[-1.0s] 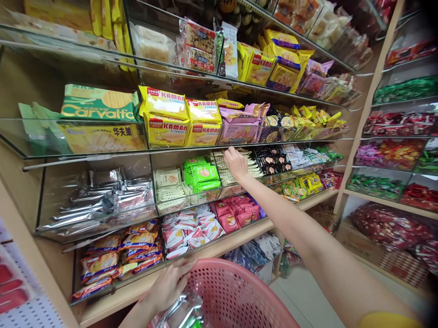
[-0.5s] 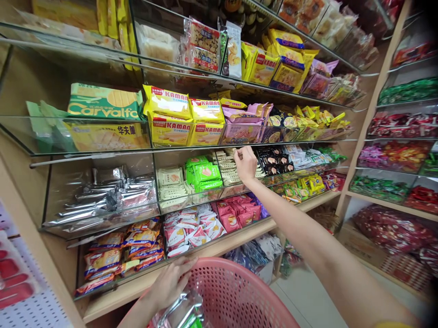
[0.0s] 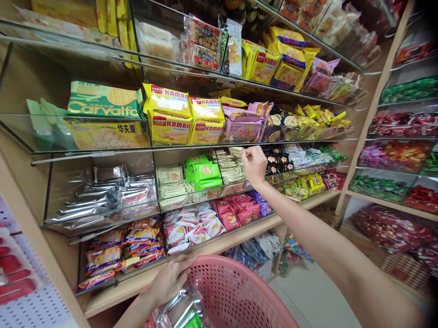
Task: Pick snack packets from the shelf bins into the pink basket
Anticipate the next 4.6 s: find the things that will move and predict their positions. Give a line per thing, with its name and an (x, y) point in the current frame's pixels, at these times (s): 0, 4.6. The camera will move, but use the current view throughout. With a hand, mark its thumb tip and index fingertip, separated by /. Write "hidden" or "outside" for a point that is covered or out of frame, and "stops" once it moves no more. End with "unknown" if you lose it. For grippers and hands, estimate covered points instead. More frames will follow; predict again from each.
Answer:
pink plastic basket: (226, 297) outside
cream wafer packet: (239, 153) outside
right hand: (245, 151)/(243, 156) (196, 277)/(189, 303)

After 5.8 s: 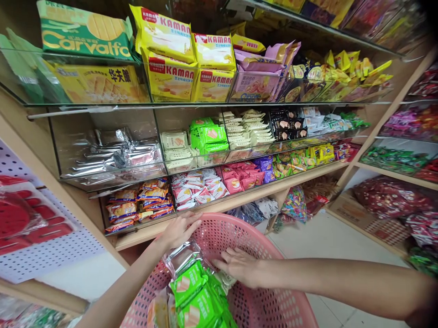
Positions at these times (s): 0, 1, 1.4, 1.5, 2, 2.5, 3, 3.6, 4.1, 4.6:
pink plastic basket: (222, 279) (227, 245) (227, 241) (228, 241) (228, 242) (223, 260) (223, 267) stops
cream wafer packet: (224, 276) (247, 259) stops
cream wafer packet: hidden (232, 116) (230, 120) (230, 120) (238, 113) (244, 202) (237, 266) (232, 274) (228, 280) (241, 293)
right hand: (245, 283)/(212, 260) (234, 110)/(236, 114) (229, 114)/(231, 113) (231, 114)/(232, 112) (245, 113)/(248, 111) (259, 196)/(262, 197) (244, 254)/(244, 253) (243, 261)/(244, 266) (240, 283)/(228, 267) (251, 296)/(240, 282)

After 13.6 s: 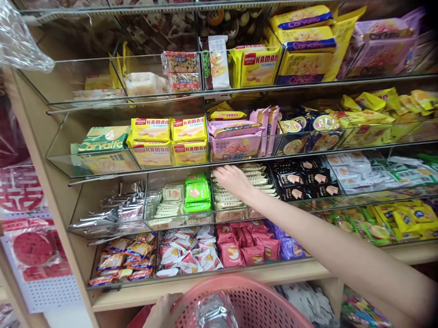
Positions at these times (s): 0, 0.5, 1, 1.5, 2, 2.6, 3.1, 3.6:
pink plastic basket: (238, 305) (239, 313) (243, 317) (243, 316) (243, 317) (243, 321) outside outside
cream wafer packet: (219, 173) (219, 173) (219, 173) (225, 170) (232, 170) (242, 176) (234, 272) (242, 311)
left hand: (187, 298)/(184, 311) (187, 299)/(185, 307) (187, 298)/(186, 306) (188, 299)/(185, 307) (188, 300)/(186, 305) (188, 306)/(188, 304) (199, 264)/(225, 276) (227, 298)/(224, 275)
right hand: (218, 177)/(216, 176) (215, 176)/(214, 176) (222, 173)/(219, 170) (233, 171)/(230, 165) (242, 168)/(236, 163) (258, 169)/(251, 165) (261, 279)/(251, 256) outside/(264, 300)

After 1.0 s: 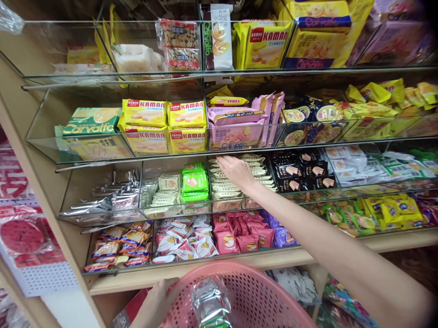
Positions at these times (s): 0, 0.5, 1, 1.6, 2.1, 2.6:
pink plastic basket: (236, 299) (236, 298) (236, 299) (235, 302) (244, 321) (244, 321)
cream wafer packet: (218, 161) (224, 160) (231, 159) (241, 166) (231, 260) (237, 296)
left hand: (183, 283)/(181, 290) (183, 283)/(180, 291) (183, 285)/(182, 289) (183, 290)/(183, 288) (195, 252)/(220, 263) (223, 284)/(220, 262)
right hand: (220, 163)/(217, 160) (231, 161)/(228, 155) (240, 159)/(234, 153) (258, 159)/(251, 155) (257, 265)/(248, 244) outside/(258, 285)

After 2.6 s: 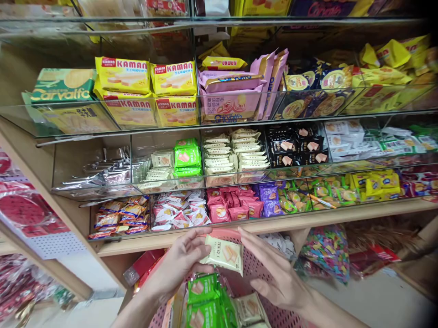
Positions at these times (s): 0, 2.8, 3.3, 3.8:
pink plastic basket: (236, 290) (231, 259) stops
left hand: (212, 246)/(211, 229) (213, 228)/(214, 246) unknown
right hand: (251, 284)/(242, 246) (234, 139)/(229, 140) (228, 141)/(227, 141) (226, 144)/(225, 144)

